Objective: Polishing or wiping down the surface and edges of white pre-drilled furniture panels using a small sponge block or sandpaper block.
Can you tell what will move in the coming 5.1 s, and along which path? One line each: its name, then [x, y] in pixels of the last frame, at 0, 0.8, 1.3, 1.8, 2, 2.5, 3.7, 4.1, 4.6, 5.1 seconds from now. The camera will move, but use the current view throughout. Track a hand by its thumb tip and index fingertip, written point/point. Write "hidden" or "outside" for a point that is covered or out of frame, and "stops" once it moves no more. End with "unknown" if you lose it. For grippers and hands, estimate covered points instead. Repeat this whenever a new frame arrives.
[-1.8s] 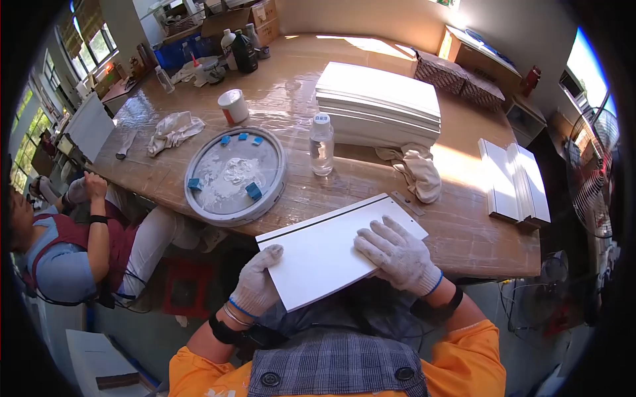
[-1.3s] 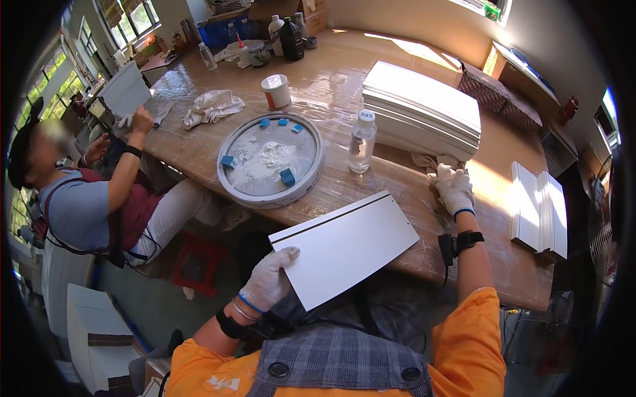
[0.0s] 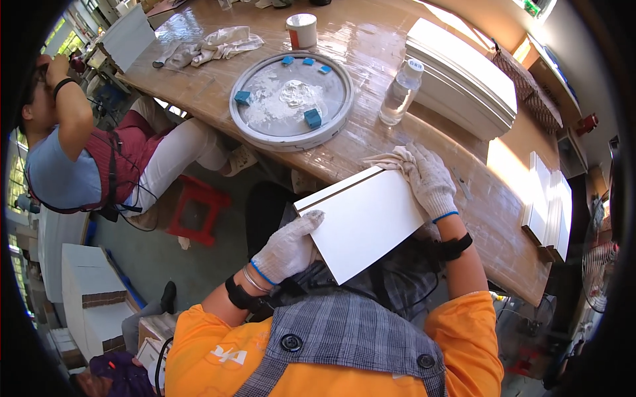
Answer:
white pre-drilled furniture panel: [366, 220] [371, 213] [374, 204] [364, 208] [362, 207] [432, 198] [375, 230] [373, 226] [365, 227] [374, 225]
white wiping cloth: [399, 163] [347, 221] [330, 235] [409, 211] [418, 205] [368, 263] [426, 172] [423, 171] [408, 178] [367, 237]
left hand: [317, 214]/[339, 207] [290, 191]/[338, 192] [304, 205]/[329, 204] [307, 198]/[328, 193] [311, 198]/[326, 190] [338, 247]/[346, 220] [322, 247]/[308, 212] [320, 253]/[324, 225] [291, 220]/[333, 225] [288, 221]/[324, 221]
right hand: [411, 167]/[412, 146] [365, 236]/[357, 203] [325, 283]/[311, 246] [412, 230]/[411, 196] [428, 217]/[425, 188] [378, 252]/[374, 212] [426, 181]/[433, 160] [425, 180]/[432, 158] [415, 185]/[423, 161] [369, 256]/[366, 224]

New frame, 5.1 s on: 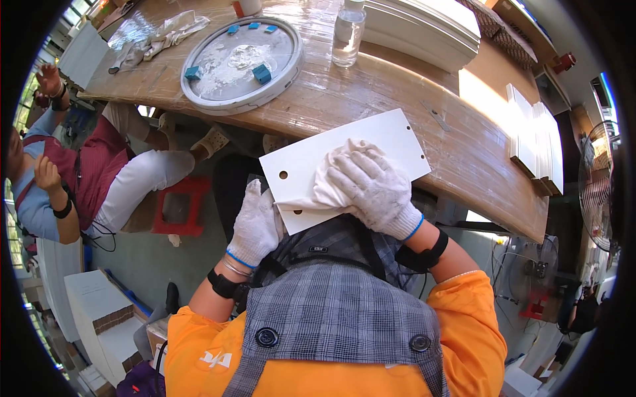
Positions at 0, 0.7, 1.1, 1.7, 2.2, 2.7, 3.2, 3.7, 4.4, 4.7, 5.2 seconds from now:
white pre-drilled furniture panel: [346, 169] [336, 161] [309, 161] [292, 165] [303, 166] [301, 180] [299, 179] [303, 172] [304, 166] stops
white wiping cloth: [336, 179] [460, 141] [465, 149] stops
small blue sponge block: [261, 73] [261, 73] [261, 73] [261, 73] [261, 73] [261, 73] [269, 72] [303, 80] [335, 94] [343, 96] [354, 101]
left hand: [253, 180]/[292, 174] [287, 190]/[297, 177] [271, 210]/[280, 193] [265, 203]/[220, 181] [259, 206]/[280, 196] [265, 211]/[280, 201] [265, 216]/[280, 204] [265, 211]/[280, 203] [267, 202]/[283, 192] stops
right hand: [347, 203]/[335, 168] [462, 146]/[477, 122] [398, 149]/[391, 133] [359, 144]/[351, 128] [349, 128]/[343, 131] [280, 82]/[298, 70] [268, 86]/[272, 61] [309, 78]/[297, 67] [357, 88]/[337, 83] [366, 90]/[348, 82] [373, 94]/[353, 86]

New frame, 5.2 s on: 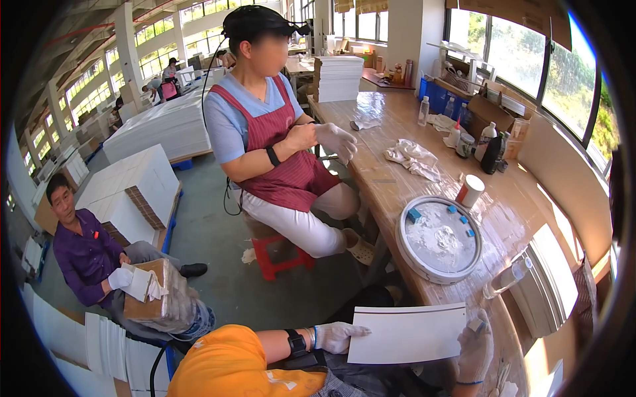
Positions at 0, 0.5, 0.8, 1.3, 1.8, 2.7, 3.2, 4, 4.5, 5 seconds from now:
small blue sponge block: [475, 323] [474, 323] [473, 322] [473, 320] [470, 321] [488, 322] [481, 305] [489, 331] [480, 345] [480, 340]
right hand: [487, 326]/[481, 313] [485, 325]/[480, 313] [485, 324]/[479, 311] [485, 323]/[475, 311] [484, 324]/[473, 313] [499, 325]/[491, 316] [492, 307]/[483, 299] [498, 334]/[493, 324] [481, 349]/[492, 335] [478, 348]/[489, 330]

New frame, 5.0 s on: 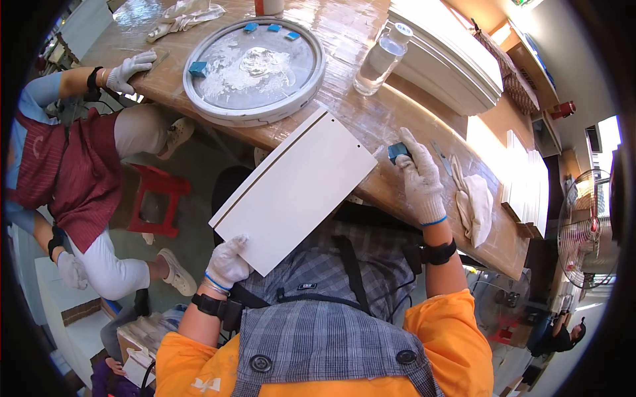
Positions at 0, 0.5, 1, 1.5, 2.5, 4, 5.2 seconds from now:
white pre-drilled furniture panel: [293, 191] [293, 192] [293, 190] [293, 190] [294, 191] [324, 218] [327, 215]
small blue sponge block: [397, 152] [385, 157] [385, 157] [385, 153] [385, 157] [449, 175] [399, 147]
left hand: [242, 238]/[257, 225] [241, 238]/[257, 225] [240, 238]/[257, 227] [241, 237]/[258, 225] [241, 237]/[259, 227] [270, 248]/[272, 225] [274, 238]/[279, 223]
right hand: [402, 160]/[401, 133] [397, 169]/[389, 137] [391, 168]/[391, 138] [387, 167]/[389, 137] [386, 170]/[393, 140] [453, 181]/[464, 163] [413, 139]/[395, 131]

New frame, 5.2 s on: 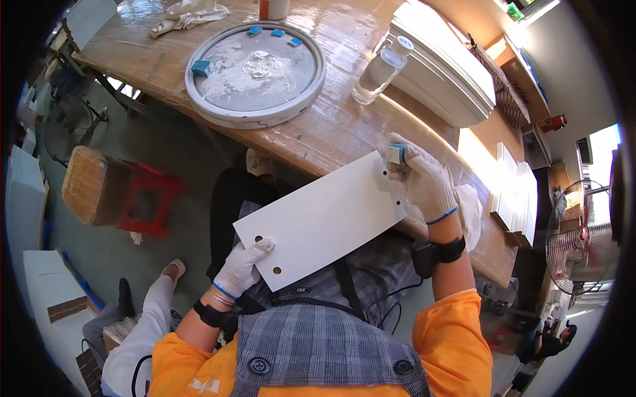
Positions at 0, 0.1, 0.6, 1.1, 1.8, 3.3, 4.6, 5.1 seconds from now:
white pre-drilled furniture panel: [323, 219] [322, 220] [321, 222] [321, 220] [322, 221] [320, 220] [312, 204] [312, 200]
small blue sponge block: [396, 154] [396, 142] [362, 151] [367, 144] [372, 146] [355, 153] [426, 203] [408, 189]
left hand: [270, 240]/[274, 226] [269, 241]/[274, 226] [269, 242]/[271, 229] [268, 242]/[271, 230] [268, 243]/[271, 230] [266, 239]/[271, 226] [256, 233]/[260, 221] [255, 232]/[261, 219]
right hand: [410, 147]/[392, 138] [402, 140]/[393, 126] [375, 153]/[356, 133] [382, 150]/[360, 129] [385, 152]/[366, 128] [370, 159]/[354, 132] [427, 208]/[434, 184] [411, 196]/[417, 174]

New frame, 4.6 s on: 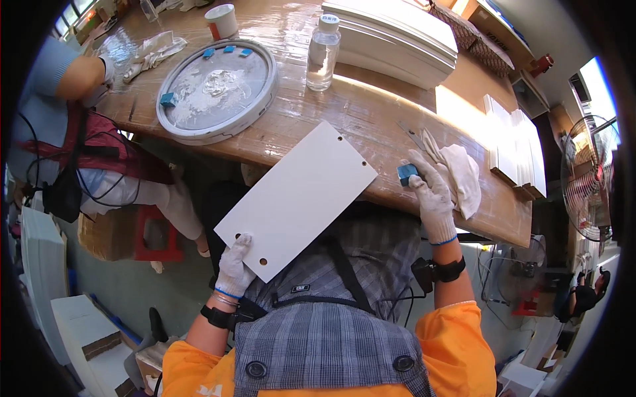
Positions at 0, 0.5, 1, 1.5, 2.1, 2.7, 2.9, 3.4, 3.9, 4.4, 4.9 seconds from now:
small blue sponge block: [407, 175] [385, 164] [378, 159] [389, 162] [406, 157] [389, 162] [423, 157] [406, 158] [370, 150] [364, 159] [370, 163]
left hand: [246, 237]/[250, 226] [244, 237]/[250, 224] [245, 236]/[251, 225] [259, 231]/[267, 222] [251, 231]/[259, 221] [249, 238]/[254, 223] [249, 238]/[254, 223] [248, 237]/[255, 221] [258, 228]/[268, 218] stops
right hand: [410, 179]/[411, 153] [391, 171]/[389, 146] [386, 169]/[382, 141] [393, 170]/[390, 143] [411, 167]/[407, 139] [394, 163]/[394, 139] [437, 157]/[423, 148] [422, 154]/[395, 149] [387, 144]/[367, 139] [383, 154]/[366, 149] [387, 162]/[370, 157]

